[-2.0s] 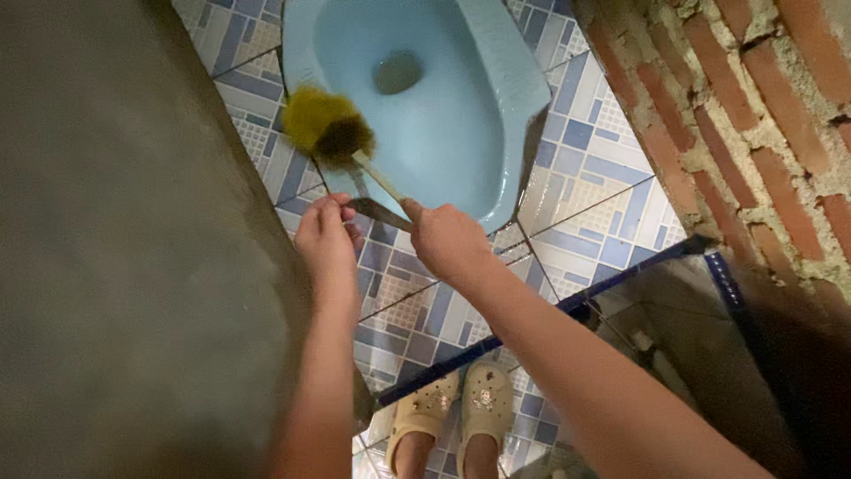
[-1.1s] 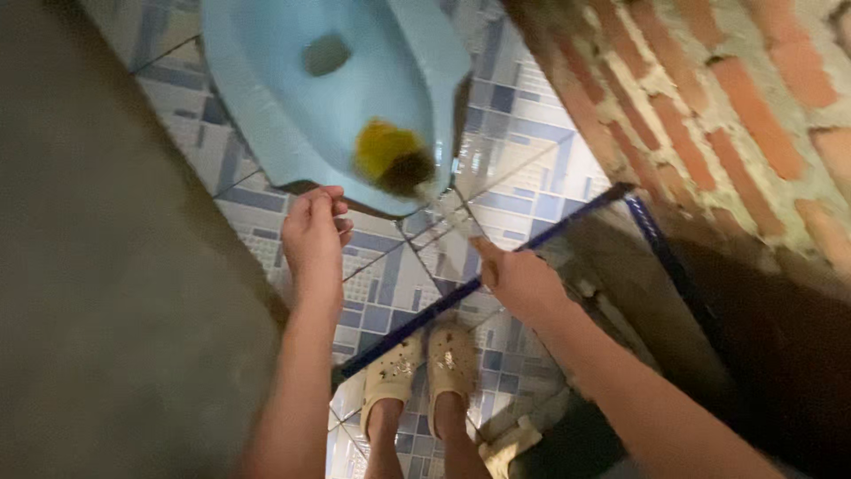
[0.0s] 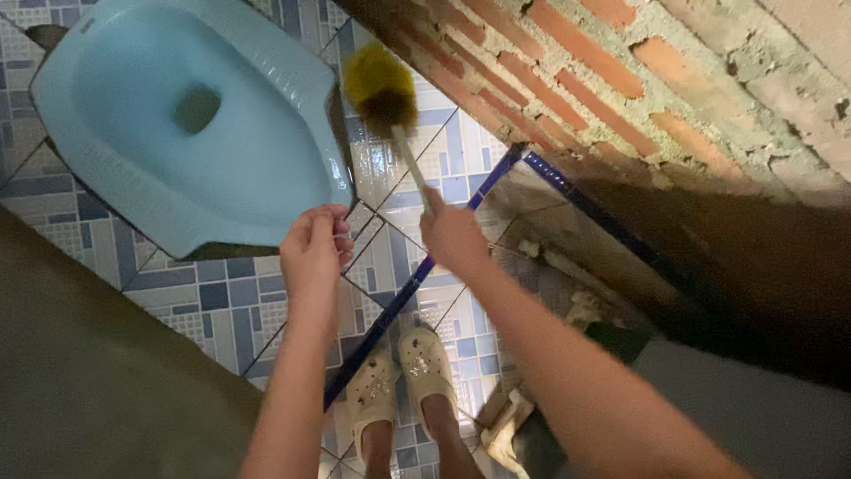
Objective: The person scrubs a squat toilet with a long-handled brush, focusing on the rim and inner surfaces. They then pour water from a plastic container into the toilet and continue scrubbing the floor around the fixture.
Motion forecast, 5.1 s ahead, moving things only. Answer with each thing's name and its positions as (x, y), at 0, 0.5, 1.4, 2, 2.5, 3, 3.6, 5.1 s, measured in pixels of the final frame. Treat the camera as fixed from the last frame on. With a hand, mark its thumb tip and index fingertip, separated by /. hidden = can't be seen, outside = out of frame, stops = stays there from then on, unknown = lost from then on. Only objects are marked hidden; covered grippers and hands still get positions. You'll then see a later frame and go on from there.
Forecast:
toilet brush with yellow bristles and pale handle: (399, 134) (394, 153) (362, 162) (360, 159) (358, 164) (357, 187) (364, 200) (397, 150)
left hand: (325, 213)/(345, 214) (323, 208)/(341, 210) (306, 214)/(324, 213) (292, 209)/(309, 207) (286, 216)/(306, 215) (280, 215)/(302, 215) (288, 220)/(306, 218) (310, 230)/(329, 227)
right hand: (425, 219)/(428, 188) (391, 237)/(406, 206) (339, 228)/(364, 207) (332, 215)/(347, 195) (331, 212)/(345, 194) (330, 248)/(345, 222) (356, 265)/(367, 241) (374, 205)/(392, 189)

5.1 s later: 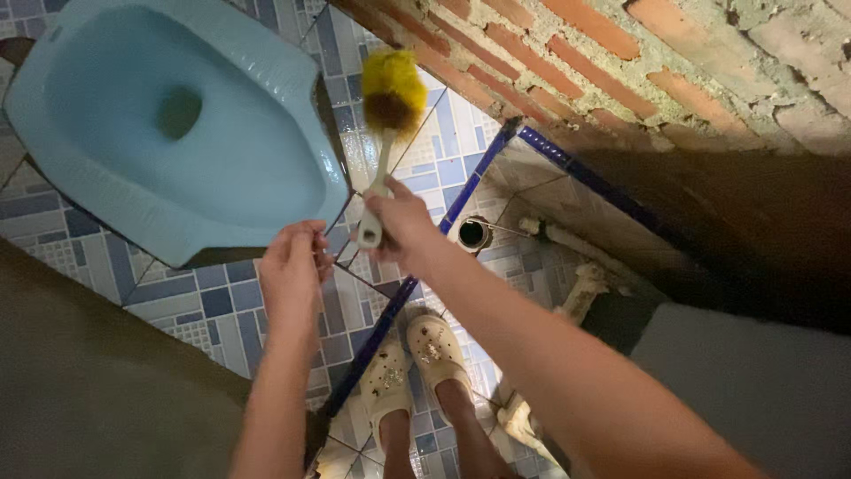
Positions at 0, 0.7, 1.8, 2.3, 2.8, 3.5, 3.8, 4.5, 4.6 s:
toilet brush with yellow bristles and pale handle: (387, 141) (370, 171) (377, 219) (368, 198) (369, 165) (218, 283) (325, 260) (303, 274) (332, 272)
left hand: (304, 229)/(323, 225) (353, 247)/(363, 249) (391, 288)/(375, 275) (328, 223)/(325, 212) (291, 275)/(299, 264) (234, 262)/(244, 248) (213, 269)/(220, 255) (197, 260)/(205, 247) (192, 259)/(198, 246)
right hand: (368, 198)/(385, 181) (347, 233)/(365, 211) (383, 286)/(393, 266) (367, 252)/(373, 233) (392, 226)/(399, 207) (293, 298)/(289, 285) (387, 262)/(388, 245) (385, 289)/(374, 271) (406, 284)/(398, 266)

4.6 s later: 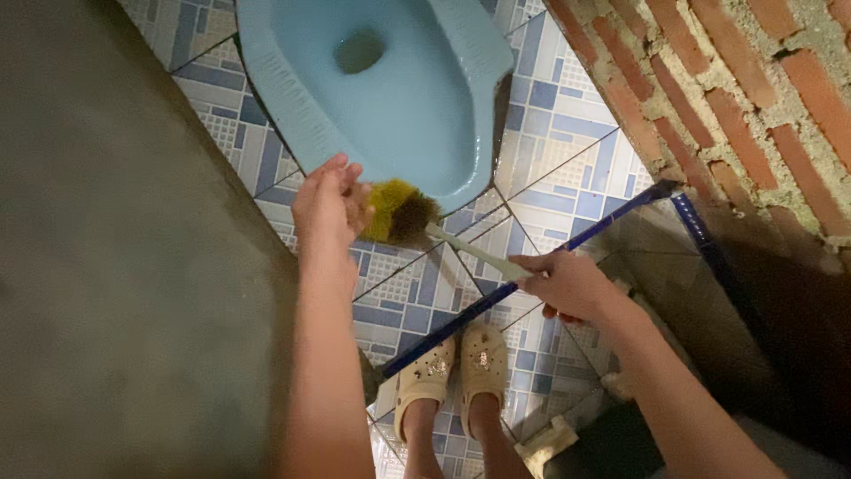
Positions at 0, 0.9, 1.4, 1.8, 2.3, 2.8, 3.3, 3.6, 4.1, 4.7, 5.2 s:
toilet brush with yellow bristles and pale handle: (444, 236) (393, 208) (449, 224) (360, 225) (478, 240) (458, 257) (402, 271) (498, 228) (444, 249) (413, 263) (414, 233)
left hand: (340, 169)/(344, 158) (333, 171)/(343, 160) (324, 170)/(332, 152) (340, 160)/(346, 144) (346, 165)/(354, 150) (345, 164)/(350, 150) (356, 150)/(361, 142) (348, 161)/(354, 147) (358, 162)/(366, 149) (359, 163)/(365, 146) (368, 162)/(375, 146)
right hand: (518, 279)/(509, 258) (458, 242)/(456, 226) (530, 252)/(531, 239) (420, 259)/(410, 241) (572, 275)/(560, 261) (558, 279)/(550, 267) (494, 295)/(478, 274) (608, 250)/(598, 243) (539, 268)/(522, 251) (497, 271)/(497, 260) (497, 266)/(497, 257)

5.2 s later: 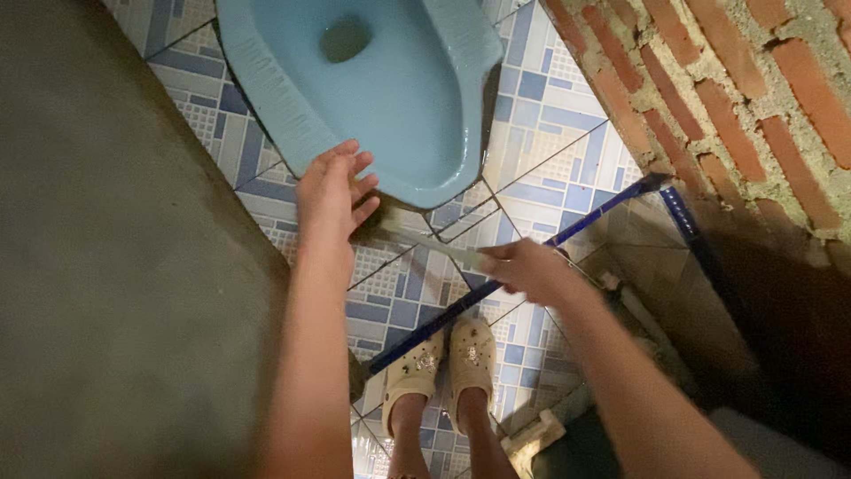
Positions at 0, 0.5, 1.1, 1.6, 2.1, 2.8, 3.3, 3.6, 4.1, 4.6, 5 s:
toilet brush with yellow bristles and pale handle: (399, 233) (475, 229) (465, 218) (397, 268) (430, 228) (438, 239) (529, 231) (534, 232) (535, 196) (502, 193) (493, 196)
left hand: (348, 162)/(355, 146) (339, 156)/(346, 144) (335, 155)/(344, 141) (343, 157)/(351, 144) (345, 162)/(353, 148) (342, 162)/(348, 145) (352, 163)/(357, 147) (382, 166)/(391, 151) (431, 196)/(426, 177) (441, 259)/(477, 210) (462, 276)/(493, 234)
right hand: (482, 264)/(484, 255) (589, 247)/(573, 240) (562, 222)/(550, 214) (488, 273)/(484, 263) (511, 250)/(508, 241) (524, 264)/(511, 245) (648, 254)/(635, 248) (643, 277)/(635, 279) (609, 266)/(605, 258) (486, 265)/(502, 246) (463, 270)/(482, 254)

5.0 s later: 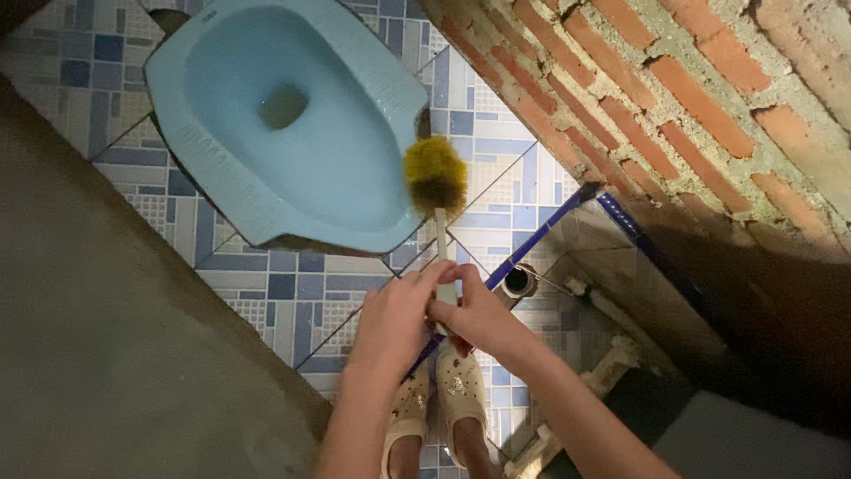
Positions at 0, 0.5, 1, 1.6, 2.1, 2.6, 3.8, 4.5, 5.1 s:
toilet brush with yellow bristles and pale handle: (441, 229) (427, 225) (424, 215) (437, 220) (496, 168) (468, 200) (452, 234) (463, 189) (493, 167)
left hand: (426, 308)/(446, 265) (405, 298)/(412, 271) (402, 295)/(398, 262) (432, 283)/(437, 246) (389, 278)/(389, 249) (370, 282)/(364, 254) (295, 255)/(287, 237) (319, 242)/(305, 226) (397, 246)/(391, 235)
right hand: (424, 303)/(443, 283) (365, 307)/(384, 270) (283, 389)/(300, 377) (441, 238)/(425, 252) (525, 225)/(527, 216) (502, 252)/(507, 259) (484, 299)/(488, 282) (490, 245)/(494, 229) (517, 220)/(524, 215)

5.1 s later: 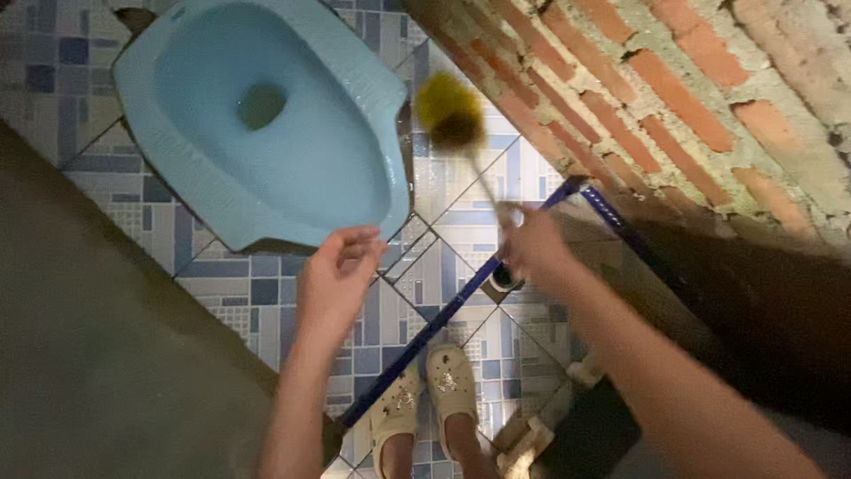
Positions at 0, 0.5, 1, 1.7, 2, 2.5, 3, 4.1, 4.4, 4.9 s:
toilet brush with yellow bristles and pale handle: (475, 164) (495, 156) (483, 167) (513, 63) (519, 129) (514, 117) (501, 44) (511, 49) (525, 120) (512, 7)
left hand: (378, 248)/(371, 237) (446, 281)/(441, 261) (515, 222)/(493, 226) (540, 201)/(536, 183) (517, 208)/(538, 206) (550, 180)/(548, 181) (548, 169)/(519, 134) (554, 158)/(533, 139) (566, 196)/(567, 193) (570, 142)/(536, 121)
right hand: (500, 216)/(507, 210) (523, 210)/(522, 198) (520, 218)/(510, 209) (553, 177)/(570, 152) (536, 195)/(544, 209) (535, 187)/(535, 189) (530, 162)/(536, 145) (547, 165)/(544, 150) (549, 193)/(542, 196) (560, 153)/(556, 129)

